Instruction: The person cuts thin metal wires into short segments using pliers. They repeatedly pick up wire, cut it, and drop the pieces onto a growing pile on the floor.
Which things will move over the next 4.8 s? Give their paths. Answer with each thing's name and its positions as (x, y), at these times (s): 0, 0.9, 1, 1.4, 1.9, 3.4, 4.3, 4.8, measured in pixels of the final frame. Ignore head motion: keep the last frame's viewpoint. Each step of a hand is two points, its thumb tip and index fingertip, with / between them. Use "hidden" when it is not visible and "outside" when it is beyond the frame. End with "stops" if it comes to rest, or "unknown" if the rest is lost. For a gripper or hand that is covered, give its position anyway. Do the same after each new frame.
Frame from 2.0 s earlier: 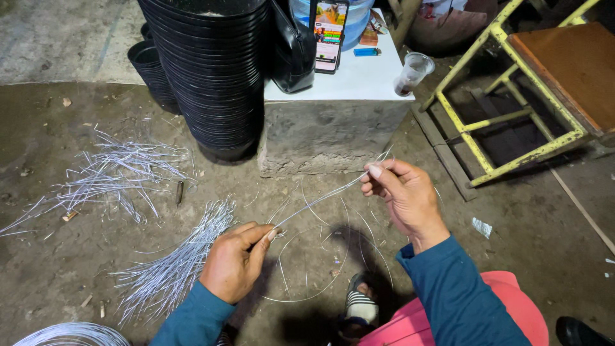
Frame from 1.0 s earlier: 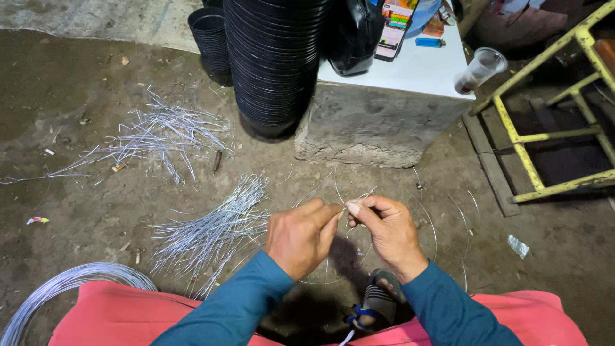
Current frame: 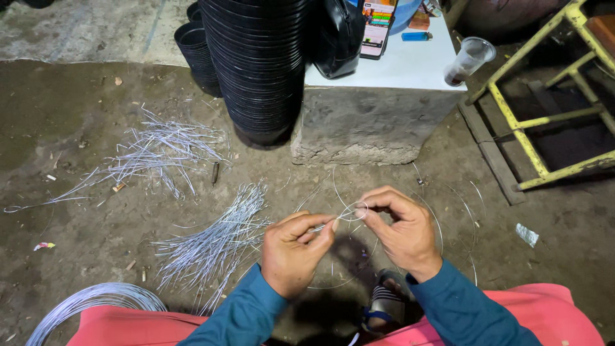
bunch of thin wires twisted together: (338, 217) (329, 226) (331, 228) (344, 241) (329, 227) stops
left hand: (332, 227)/(333, 219) (328, 226)/(327, 217) (329, 229)/(327, 220) (339, 251)/(341, 245) (325, 227)/(327, 220) (323, 230)/(321, 224) stops
right hand: (357, 212)/(359, 204) (338, 241)/(333, 231) (342, 245)/(339, 236) (353, 233)/(353, 232) (340, 241)/(335, 239) (341, 238)/(344, 233) (334, 237)/(328, 237) (335, 238)/(339, 232)

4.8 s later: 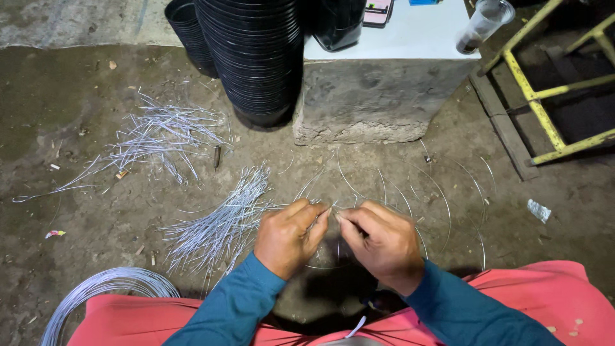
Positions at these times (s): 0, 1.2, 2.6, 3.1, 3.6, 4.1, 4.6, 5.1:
bunch of thin wires twisted together: (332, 209) (330, 211) (346, 233) (344, 227) (349, 231) (342, 225) (346, 234) (341, 223)
left hand: (327, 216)/(325, 209) (324, 218)/(326, 208) (337, 246)/(337, 238) (329, 236)/(333, 226) (334, 246)/(342, 232) (332, 233)/(333, 224) (331, 246)/(339, 234) (332, 229)/(334, 223)
right hand: (342, 220)/(346, 215) (342, 218)/(337, 223) (354, 228)/(354, 241) (358, 224)/(354, 236) (357, 227)/(359, 235) (356, 226)/(352, 215) (359, 239)/(361, 235) (355, 240)/(350, 218)

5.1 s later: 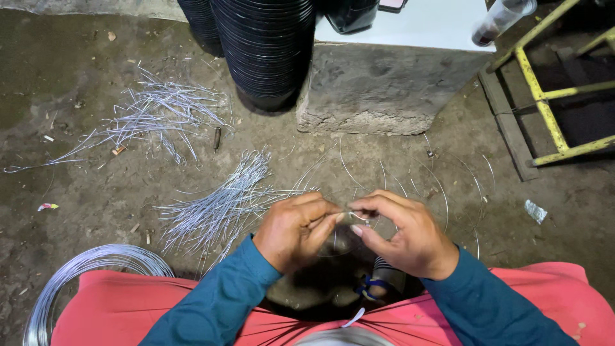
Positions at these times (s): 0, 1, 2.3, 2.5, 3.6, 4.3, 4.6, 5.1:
bunch of thin wires twisted together: (346, 213) (350, 224) (313, 136) (293, 161) (320, 150) (358, 160) (348, 125) (362, 128)
pliers with blue and cream handles: (371, 285) (371, 285) (371, 285) (371, 285) hidden (343, 219) (342, 215) (336, 217)
left hand: (337, 219)/(339, 213) (340, 233)/(343, 223) (315, 205)/(308, 189) (337, 221)/(328, 201) (316, 212)/(312, 202) (285, 196)/(285, 183) (292, 198)/(294, 191) (293, 203)/(297, 195)
right hand: (360, 231)/(356, 209) (358, 221)/(361, 230) (369, 189)/(366, 192) (344, 207)/(340, 207) (368, 300)/(371, 292) (345, 237)/(346, 226) (343, 232)/(349, 226) (339, 234)/(351, 231)

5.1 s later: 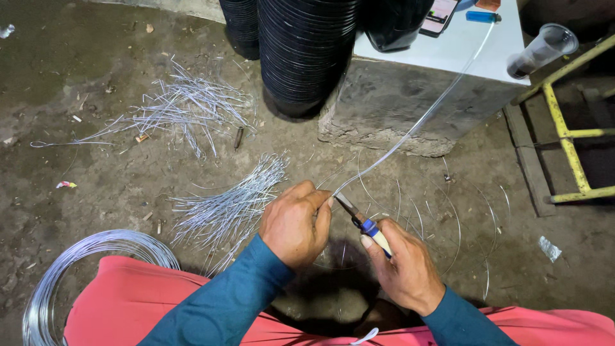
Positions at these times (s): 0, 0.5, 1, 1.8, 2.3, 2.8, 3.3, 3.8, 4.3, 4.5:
bunch of thin wires twisted together: (404, 140) (404, 144) (389, 140) (382, 140) (380, 147) (375, 149) (377, 150) (355, 168) stops
left hand: (328, 205)/(331, 198) (330, 204)/(331, 204) (333, 206)/(336, 210) (333, 206)/(338, 214) (332, 205)/(340, 216) (332, 205)/(339, 218) (343, 210)/(337, 195) (334, 210)/(333, 197) (337, 209)/(334, 205) (337, 208)/(333, 208)
right hand: (366, 242)/(378, 241) (369, 243)/(383, 245) (365, 243)/(367, 239) (361, 244)/(366, 238) (362, 244)/(364, 233) (364, 244)/(368, 231) (369, 237)/(372, 222) (362, 240)/(369, 234) (360, 245)/(360, 232) (362, 244)/(363, 231)

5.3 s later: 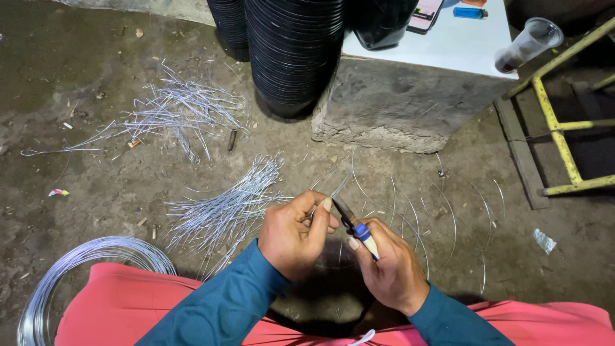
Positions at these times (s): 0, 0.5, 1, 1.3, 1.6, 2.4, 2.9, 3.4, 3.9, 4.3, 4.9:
bunch of thin wires twisted together: (344, 180) (342, 180) (380, 142) (355, 157) (334, 153) (290, 164) (238, 142) (287, 152) (338, 186) (336, 186) (338, 201)
pliers with blue and cream handles: (359, 231) (362, 226) (372, 205) (370, 207) (374, 204) (369, 226) (355, 240) (365, 210) (368, 213) (366, 213) (368, 230)
left hand: (329, 208)/(332, 207) (327, 198)/(336, 202) (341, 215)/(356, 209) (340, 211)/(353, 212) (339, 210)/(346, 212) (285, 159)/(294, 155) (225, 129)/(235, 123) (288, 157)/(288, 151) (333, 192)/(332, 186) (332, 194)/(332, 188) (335, 202)/(334, 208)
right hand: (353, 240)/(358, 231) (356, 237)/(363, 230) (352, 225)/(370, 230) (354, 230)/(366, 231) (358, 227)/(367, 228) (356, 253)/(354, 242) (346, 270)/(341, 255) (359, 224)/(367, 228) (364, 223)/(365, 205) (361, 223)/(367, 213) (368, 242)/(362, 248)

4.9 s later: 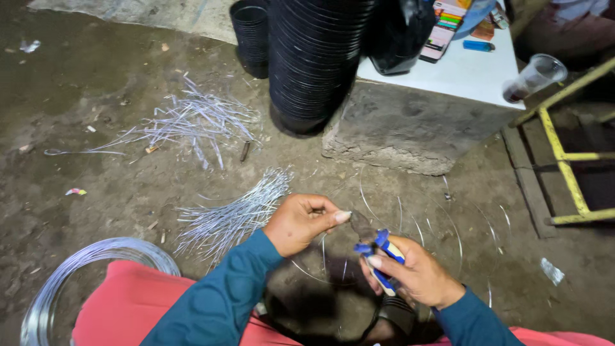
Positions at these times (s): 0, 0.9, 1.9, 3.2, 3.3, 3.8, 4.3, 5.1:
pliers with blue and cream handles: (373, 247) (361, 266) (346, 261) (374, 312) stops
single thin curved wire: hidden hidden hidden (348, 226) (350, 225) (354, 215) (333, 171) (335, 175)
single thin curved wire: (315, 278) (315, 278) (315, 278) (315, 278) (315, 278) (315, 278) (315, 278) (456, 209)
left hand: (343, 216)/(341, 222) (251, 178)/(247, 152) (293, 231)/(305, 219) (295, 190)/(297, 184) (295, 185)/(298, 177) (326, 207)/(323, 183) (329, 169)/(331, 168) (336, 177)/(345, 168)
right hand: (373, 257)/(366, 263) (368, 279)/(373, 272) (347, 263)/(339, 248) (376, 203)/(373, 202) (381, 203)/(378, 202) (401, 206)/(398, 205) (391, 238)/(395, 227) (397, 215)/(399, 212)

